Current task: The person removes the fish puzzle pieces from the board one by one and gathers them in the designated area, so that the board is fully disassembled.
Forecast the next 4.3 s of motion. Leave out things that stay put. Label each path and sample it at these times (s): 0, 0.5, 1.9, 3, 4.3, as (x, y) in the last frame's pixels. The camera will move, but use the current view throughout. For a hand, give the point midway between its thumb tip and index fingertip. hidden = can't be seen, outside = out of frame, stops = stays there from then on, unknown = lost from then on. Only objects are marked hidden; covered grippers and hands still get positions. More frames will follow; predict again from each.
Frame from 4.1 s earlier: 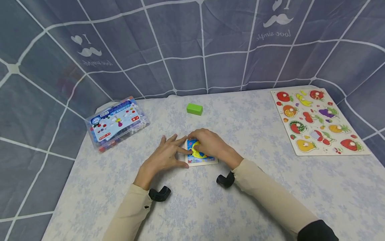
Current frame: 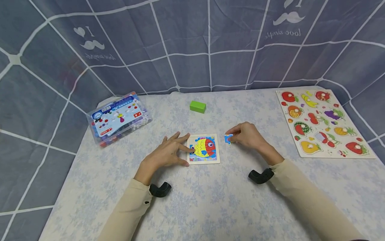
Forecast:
right hand: (226, 138) (226, 138) (224, 134) (198, 142) (197, 142)

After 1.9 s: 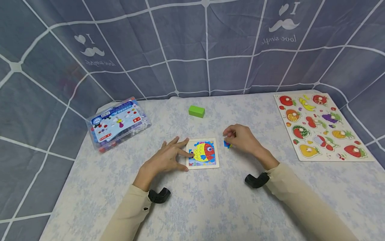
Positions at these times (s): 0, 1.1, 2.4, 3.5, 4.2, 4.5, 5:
blue and yellow edge puzzle piece: (201, 145) (201, 145) (201, 145) (201, 146) (212, 142) (224, 142) (236, 142)
right hand: (223, 138) (197, 146) (196, 146) (197, 146) (213, 140) (223, 138) (237, 139)

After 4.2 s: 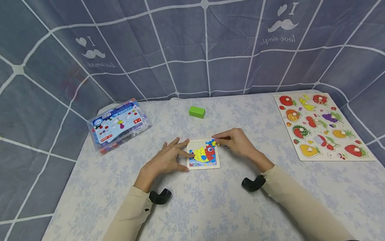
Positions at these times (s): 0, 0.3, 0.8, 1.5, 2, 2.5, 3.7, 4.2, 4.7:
blue and yellow edge puzzle piece: (212, 143) (224, 142) (236, 142) (238, 142) (237, 143) (237, 143) (242, 143) stops
right hand: (212, 140) (223, 138) (237, 139) (237, 140) (238, 141) (238, 141) (207, 141) stops

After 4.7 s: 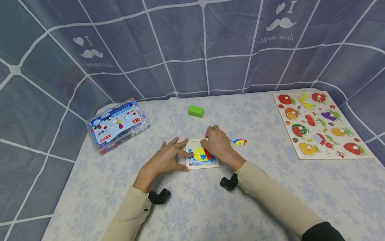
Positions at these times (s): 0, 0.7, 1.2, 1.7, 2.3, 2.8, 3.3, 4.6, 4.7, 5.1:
red and blue fish-eye puzzle piece: hidden (209, 147) (209, 147) (208, 146) (223, 142) (249, 138) (252, 139) stops
right hand: (203, 140) (205, 138) (203, 141) (204, 144) (221, 140) (249, 137) (251, 138) (242, 135) (236, 136) (215, 142)

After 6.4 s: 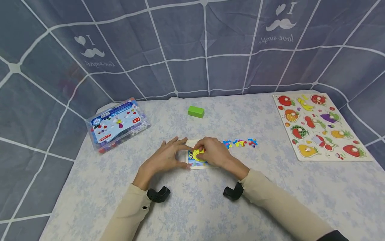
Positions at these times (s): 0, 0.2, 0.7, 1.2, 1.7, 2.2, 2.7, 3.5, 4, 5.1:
blue and yellow fish-tail puzzle piece: (192, 155) (192, 155) (192, 154) (192, 155) (192, 155) (197, 151) (214, 150) (228, 153) stops
right hand: (193, 154) (194, 154) (194, 154) (193, 156) (191, 155) (194, 149) (211, 150) (226, 154) stops

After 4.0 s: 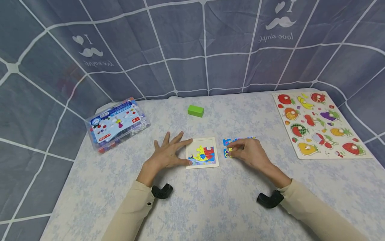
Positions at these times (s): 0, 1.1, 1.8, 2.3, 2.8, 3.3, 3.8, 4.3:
yellow fish-body puzzle piece: (201, 152) (201, 152) (201, 152) (201, 152) (201, 152) (200, 153) (201, 154) (217, 146)
right hand: (227, 152) (229, 152) (204, 150) (202, 152) (202, 152) (200, 152) (201, 153) (217, 147)

